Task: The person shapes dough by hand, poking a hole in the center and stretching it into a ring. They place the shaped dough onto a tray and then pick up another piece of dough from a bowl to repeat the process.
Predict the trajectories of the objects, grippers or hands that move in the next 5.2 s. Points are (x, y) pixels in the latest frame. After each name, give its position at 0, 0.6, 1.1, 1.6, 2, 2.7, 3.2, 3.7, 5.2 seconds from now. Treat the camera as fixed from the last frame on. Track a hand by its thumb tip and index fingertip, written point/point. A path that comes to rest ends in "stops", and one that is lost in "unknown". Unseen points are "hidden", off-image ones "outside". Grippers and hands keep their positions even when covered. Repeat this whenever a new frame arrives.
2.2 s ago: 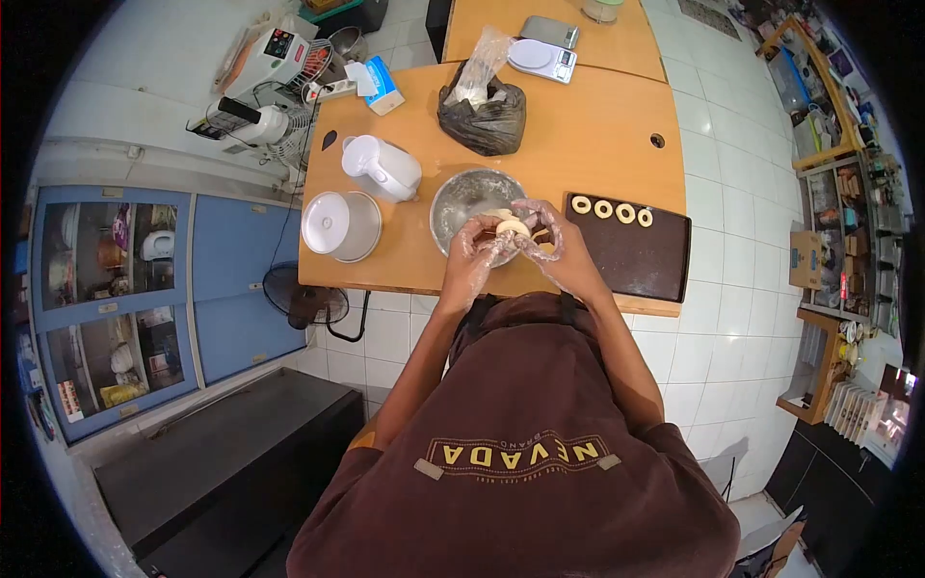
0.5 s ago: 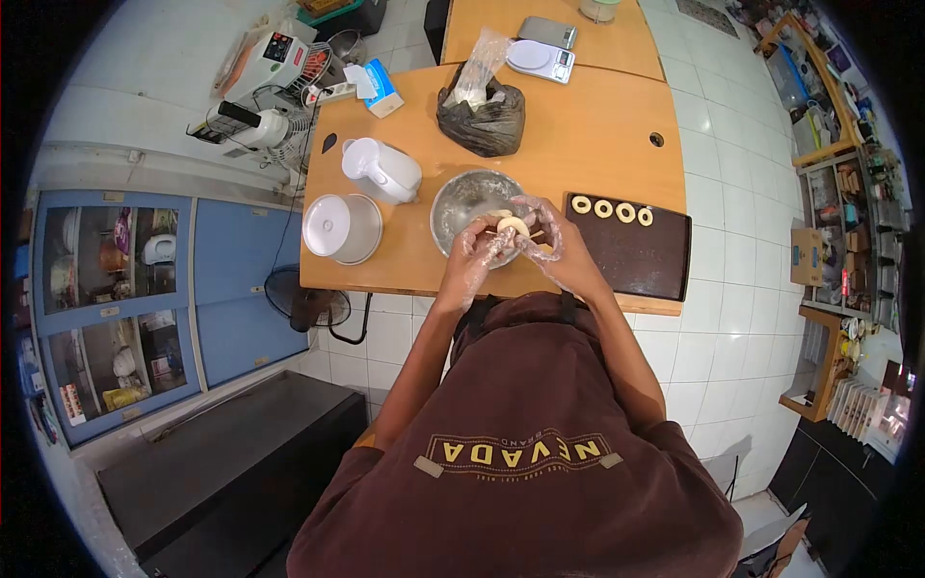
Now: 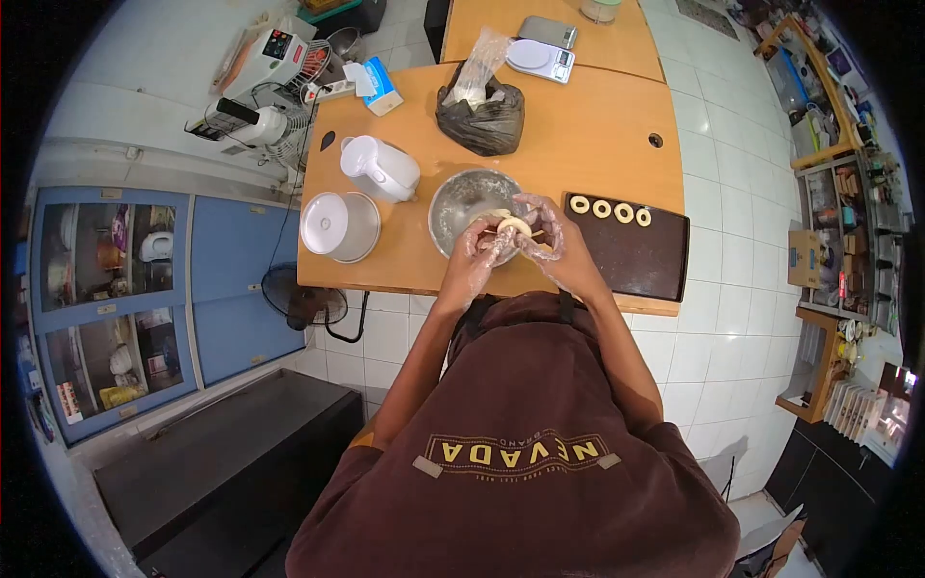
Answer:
pale dough ring: (515, 228) (515, 229) (517, 232) (512, 231) (497, 220) (477, 216) (444, 219) (423, 219) (380, 216)
left hand: (510, 230)/(515, 224) (509, 233)/(512, 225) (514, 245)/(517, 231) (504, 239)/(507, 227) (493, 231)/(498, 219) (474, 220)/(478, 212) (440, 230)/(444, 220) (419, 227)/(427, 221) (375, 222)/(379, 212)
right hand: (519, 242)/(516, 202) (516, 244)/(513, 204) (517, 239)/(515, 198) (513, 241)/(514, 201) (500, 236)/(500, 196) (480, 231)/(482, 193) (441, 228)/(450, 190) (419, 225)/(431, 191) (382, 229)/(390, 195)

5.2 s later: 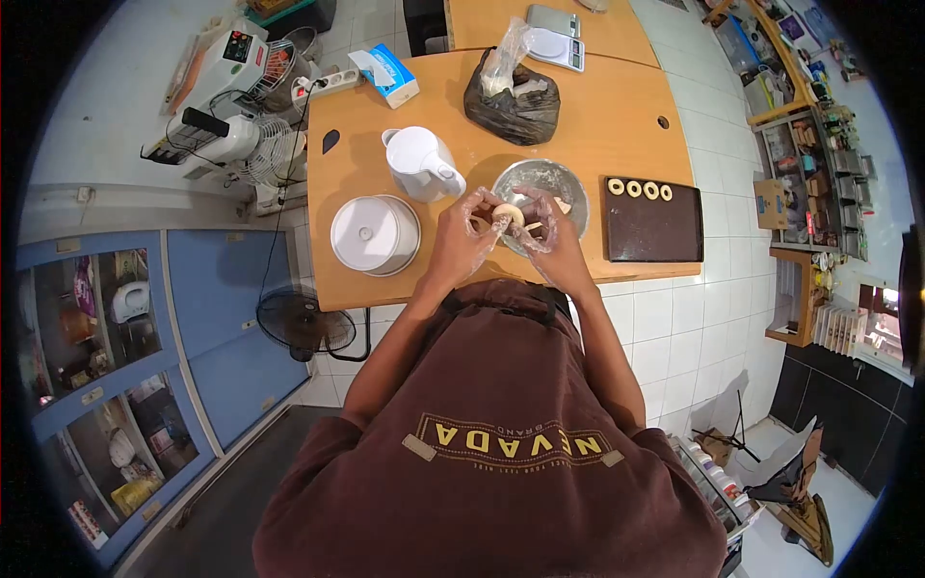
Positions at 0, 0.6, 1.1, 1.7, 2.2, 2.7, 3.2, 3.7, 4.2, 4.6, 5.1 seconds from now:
pale dough ring: (507, 215) (511, 218) (509, 221) (508, 230) (502, 242) (497, 241) (501, 228) (506, 233) (502, 234) stops
left hand: (501, 223)/(503, 210) (505, 227)/(505, 211) (502, 233)/(501, 214) (500, 246)/(496, 227) (498, 250)/(496, 233) (492, 246)/(488, 224) (495, 234)/(496, 226) (499, 248)/(498, 217) (499, 249)/(498, 222) (491, 239)/(488, 222) (490, 243)/(489, 217)
right hand: (512, 230)/(518, 191) (518, 230)/(521, 184) (513, 232)/(517, 188) (511, 240)/(514, 195) (509, 255)/(508, 212) (504, 254)/(505, 211) (504, 243)/(511, 205) (508, 239)/(514, 198) (505, 238)/(512, 198) (497, 240)/(502, 202) (505, 237)/(510, 197)

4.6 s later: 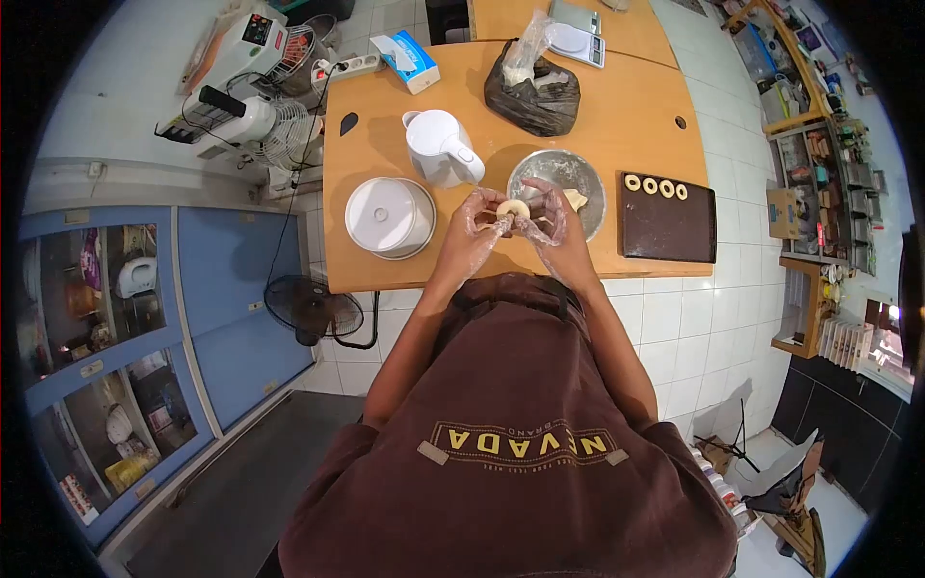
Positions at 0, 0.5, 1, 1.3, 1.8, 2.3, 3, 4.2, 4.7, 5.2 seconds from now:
pale dough ring: (513, 211) (518, 210) (523, 216) (524, 215) (522, 215) (522, 214) (538, 219) (615, 174) (658, 160) (673, 162)
left hand: (511, 220)/(508, 204) (510, 224)/(510, 198) (519, 232)/(521, 208) (518, 229)/(516, 207) (515, 232)/(517, 206) (518, 229)/(518, 204) (532, 231)/(529, 206) (615, 182)/(605, 152) (653, 172)/(645, 144) (670, 179)/(658, 151)
right hand: (517, 221)/(524, 184) (525, 218)/(532, 179) (523, 222)/(531, 186) (531, 221)/(538, 184) (524, 221)/(533, 183) (524, 222)/(533, 185) (546, 226)/(553, 186) (624, 188)/(625, 154) (669, 174)/(671, 141) (681, 169)/(683, 138)

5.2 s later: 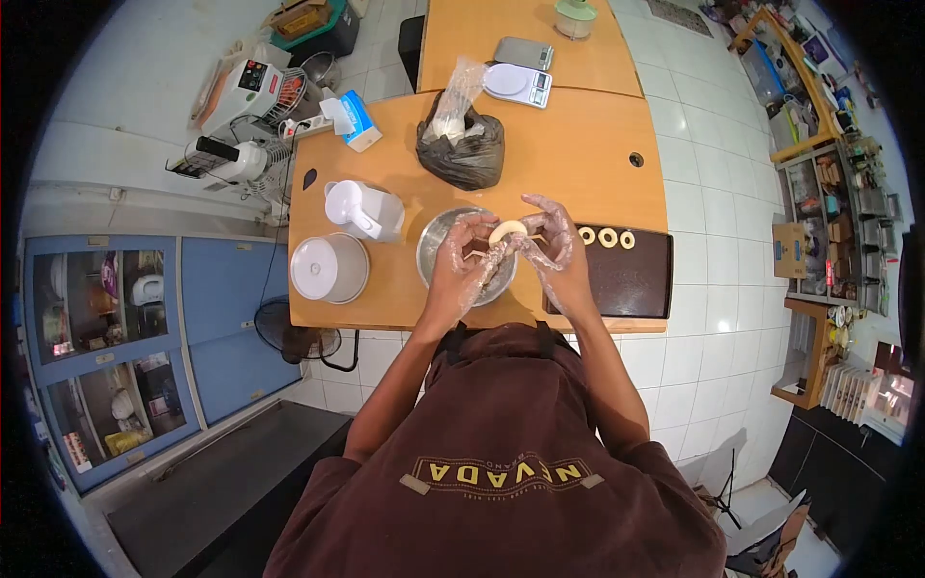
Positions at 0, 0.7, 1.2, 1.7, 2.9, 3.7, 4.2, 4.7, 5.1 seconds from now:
pale dough ring: (507, 231) (536, 237) (531, 248) (524, 254) (523, 255) (524, 260) (520, 260) (513, 261) (512, 261)
left hand: (500, 251)/(493, 220) (527, 256)/(524, 223) (529, 264)/(523, 229) (524, 267)/(515, 233) (522, 271)/(517, 237) (522, 275)/(518, 241) (519, 273)/(513, 241) stops
right hand: (514, 239)/(526, 199) (546, 245)/(554, 206) (536, 257)/(542, 218) (531, 266)/(538, 227) (524, 266)/(533, 227) (526, 267)/(532, 228) (525, 273)/(530, 233) (522, 278)/(527, 239) (521, 280)/(524, 243)

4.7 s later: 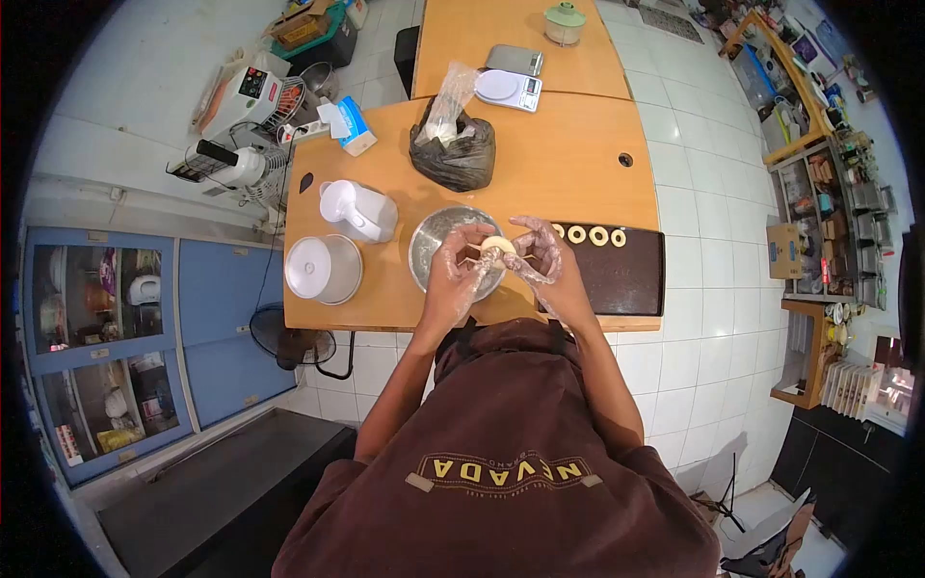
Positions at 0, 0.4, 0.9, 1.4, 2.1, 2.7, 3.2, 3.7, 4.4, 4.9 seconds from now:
pale dough ring: (497, 246) (497, 246) (496, 247) (504, 248) (495, 246) (502, 249) (496, 246) (488, 250) (483, 251) (461, 251)
left hand: (499, 257)/(493, 231) (498, 258)/(492, 230) (497, 259)/(489, 230) (502, 265)/(495, 232) (495, 258)/(487, 228) (497, 266)/(494, 233) (492, 259)/(484, 225) (490, 260)/(479, 227) (479, 263)/(475, 234) (459, 265)/(449, 233)

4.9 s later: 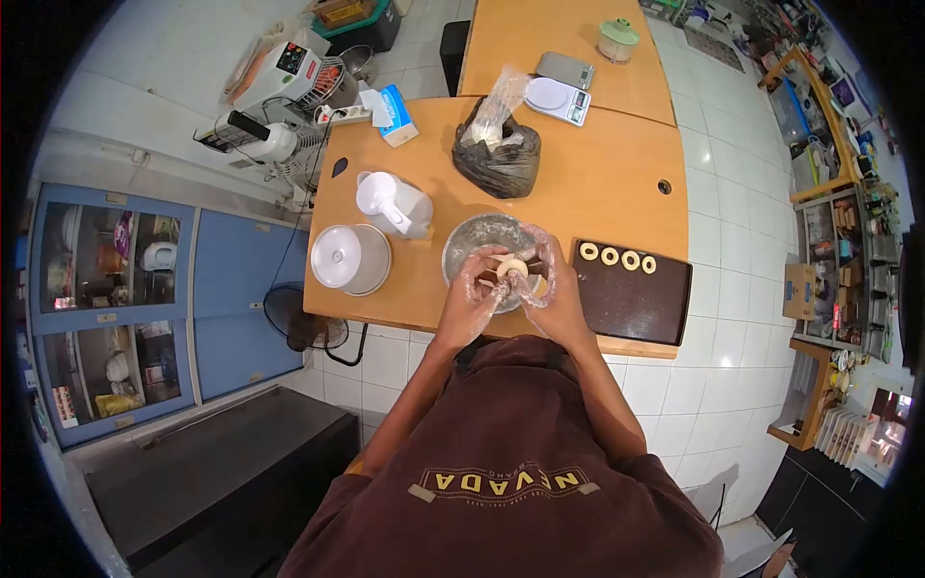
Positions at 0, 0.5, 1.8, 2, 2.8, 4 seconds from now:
pale dough ring: (512, 269) (475, 251) (406, 278) (407, 279) (412, 275) (409, 268)
left hand: (507, 282)/(501, 248) (472, 266)/(465, 234) (405, 287)/(403, 257) (408, 291)/(406, 259) (409, 288)/(411, 256) (403, 281)/(406, 251)
right hand: (512, 277)/(523, 229) (479, 263)/(492, 214) (408, 292)/(419, 251) (405, 286)/(415, 248) (411, 282)/(429, 244) (408, 275)/(426, 239)

